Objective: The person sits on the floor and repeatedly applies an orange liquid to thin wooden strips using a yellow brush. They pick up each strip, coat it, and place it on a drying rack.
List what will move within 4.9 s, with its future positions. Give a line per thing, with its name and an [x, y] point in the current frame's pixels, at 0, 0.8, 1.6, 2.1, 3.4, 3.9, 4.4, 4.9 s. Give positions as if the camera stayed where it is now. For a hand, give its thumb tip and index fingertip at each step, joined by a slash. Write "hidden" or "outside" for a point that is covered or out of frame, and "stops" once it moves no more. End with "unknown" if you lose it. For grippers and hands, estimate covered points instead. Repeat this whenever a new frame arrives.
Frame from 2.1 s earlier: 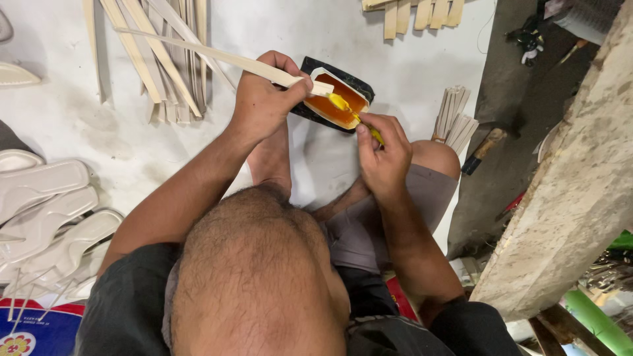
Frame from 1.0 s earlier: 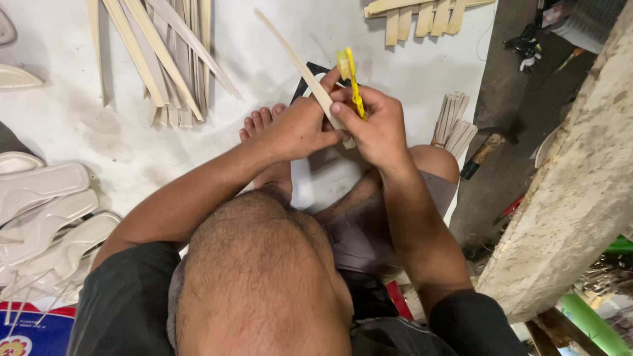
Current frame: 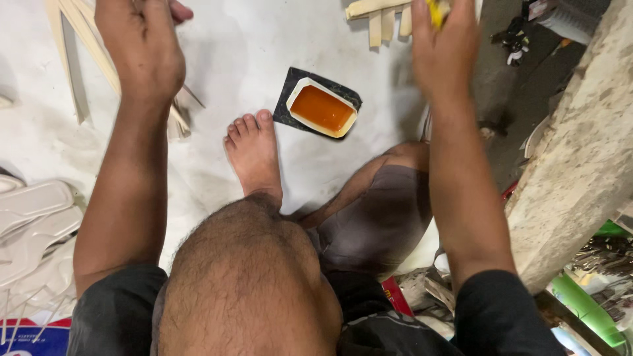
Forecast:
yellow toothbrush: [434, 12] [355, 134] [345, 123] [347, 114] [354, 97] [392, 59] [436, 16] [372, 139]
tapered cream strip: hidden [297, 118] [292, 102] [246, 79] [304, 76] outside hidden hidden
tapered cream strip: hidden hidden hidden hidden hidden hidden outside [292, 99]
left hand: outside [302, 127]/[304, 121] [296, 108]/[303, 98] [315, 127]/[310, 115] [338, 141]/[330, 64] outside [224, 15]/outside [295, 101]/[298, 98]
right hand: [423, 3]/outside [360, 140]/[361, 129] [335, 133]/[340, 123] [327, 132]/[329, 121] [340, 116]/[340, 107] unknown

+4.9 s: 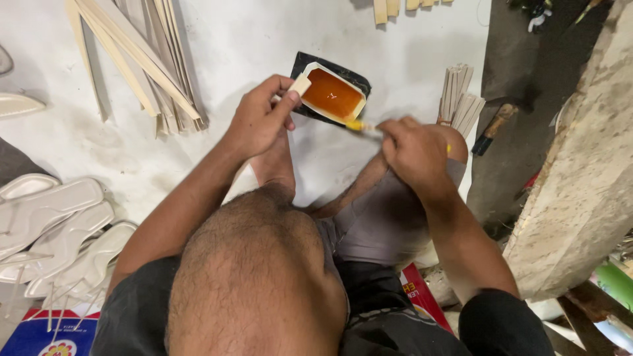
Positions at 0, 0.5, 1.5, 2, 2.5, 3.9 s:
yellow toothbrush: [378, 130] [350, 113] [361, 108] [355, 101] [351, 102] outside
tapered cream strip: [295, 92] [306, 114] [253, 82] [225, 72] [241, 72] outside
left hand: [296, 93]/[300, 91] [319, 113]/[323, 109] [320, 115]/[314, 101] [304, 92]/[290, 83] [311, 103]/[298, 75] outside
right hand: [383, 133]/[377, 124] [364, 124]/[362, 112] [348, 118]/[351, 108] [358, 113]/[359, 101] [356, 112]/[357, 99] outside

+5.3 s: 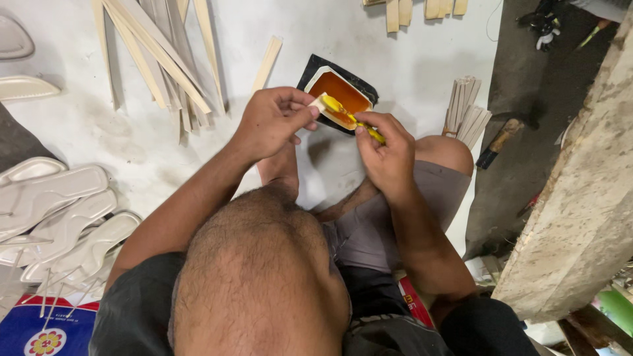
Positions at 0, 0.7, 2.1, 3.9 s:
tapered cream strip: [311, 109] [292, 117] [235, 69] hidden
tapered cream strip: [264, 71] [264, 71] [264, 71] [241, 45]
left hand: [315, 110]/[314, 106] [304, 84]/[306, 77] [299, 86]/[292, 84] [268, 56]/[257, 38]
right hand: [361, 125]/[361, 114] [337, 133]/[342, 118] [362, 129]/[362, 120] unknown

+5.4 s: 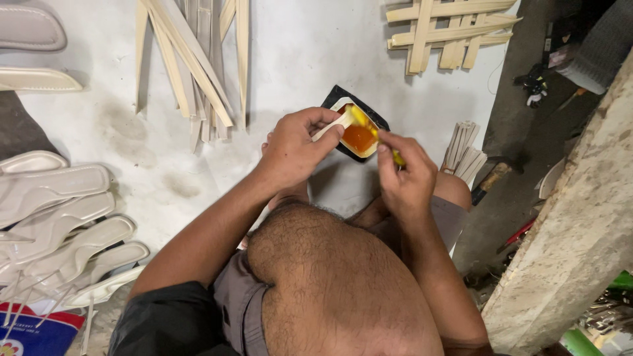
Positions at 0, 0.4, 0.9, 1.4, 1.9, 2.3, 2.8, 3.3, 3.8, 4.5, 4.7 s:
yellow toothbrush: [377, 135] [364, 155] [385, 133] [366, 136] [374, 136] [371, 142] [399, 128] [482, 20] [407, 90] [386, 145] [379, 132]
tapered cream strip: [328, 129] [294, 86] [245, 77] [251, 74] [258, 78] [258, 76] [347, 92] [449, 34] [442, 30] stops
tapered cream strip: [242, 54] [242, 54] [242, 54] [242, 54] [242, 54] [242, 54] [242, 54] [242, 54] [259, 21] [328, 120] [337, 132]
left hand: [341, 128]/[343, 120] [277, 51]/[271, 33] [328, 99]/[322, 94] [325, 95]/[320, 92] [332, 102]/[325, 98] [330, 103]/[325, 99] [363, 146]/[355, 79] [260, 18]/outside [256, 35]/[262, 26] [337, 119]/[339, 118] [347, 131]/[349, 126]
right hand: [384, 145]/[385, 134] [346, 159]/[349, 149] [386, 138]/[391, 127] [380, 143]/[381, 137] [385, 144]/[386, 138] [381, 148]/[383, 138] [378, 137]/[382, 123] [455, 23]/[462, 20] [411, 104]/[416, 92] [389, 156]/[392, 145] [384, 144]/[386, 131]

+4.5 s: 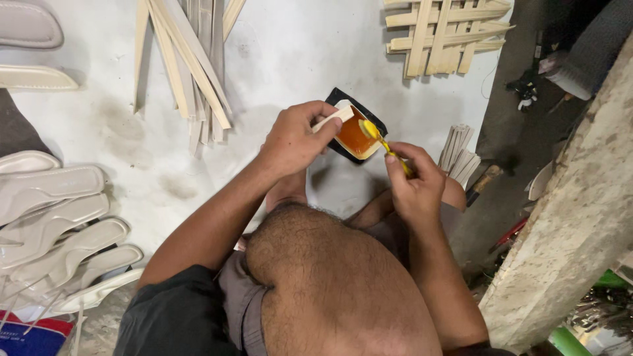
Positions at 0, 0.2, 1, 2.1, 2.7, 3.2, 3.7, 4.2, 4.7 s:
yellow toothbrush: [386, 146] [380, 133] [375, 146] [361, 141] [387, 127] [488, 23] [417, 111] [375, 175] [365, 128]
tapered cream strip: [328, 122] [337, 133] [303, 90] [256, 89] [358, 96] [459, 36] stops
tapered cream strip: hidden hidden hidden hidden hidden hidden hidden [299, 88] [329, 136]
left hand: [339, 121]/[340, 120] [348, 132]/[349, 127] [295, 69]/[290, 41] [332, 105]/[329, 102] [371, 168]/[373, 76] unknown
right hand: [389, 157]/[391, 146] [384, 145]/[386, 133] [357, 156]/[358, 145] [374, 150]/[374, 143] [368, 142]/[369, 133] [465, 33]/[471, 30] [421, 122]/[424, 112] [385, 175]/[382, 165] [377, 142]/[377, 130]

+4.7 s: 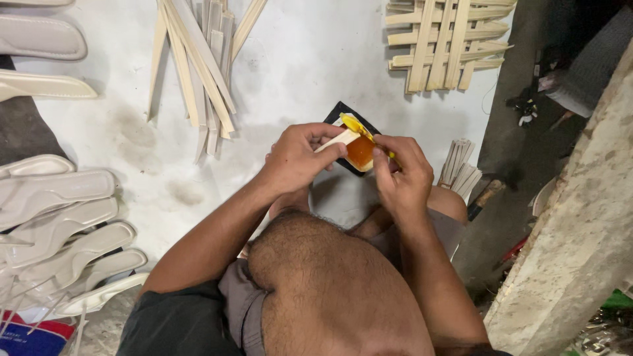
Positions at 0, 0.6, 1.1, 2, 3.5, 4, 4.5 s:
yellow toothbrush: [369, 136] [389, 143] [388, 156] [366, 151] [481, 60] [387, 165] [383, 149]
tapered cream strip: [333, 143] [337, 134] [309, 94] [262, 89] [470, 59] stops
tapered cream strip: [247, 24] [247, 24] [247, 24] [247, 24] hidden [330, 112] [345, 145]
left hand: [343, 146]/[346, 134] [345, 136]/[346, 125] [355, 135]/[355, 127] [332, 108]/[323, 106] outside/[267, 21] [331, 114]/[334, 113] [352, 147]/[356, 139]
right hand: [380, 150]/[381, 139] [386, 154]/[390, 142] [365, 160]/[367, 153] [378, 158]/[381, 150] [476, 69]/[488, 53] [394, 182]/[393, 174] [387, 158]/[391, 148]

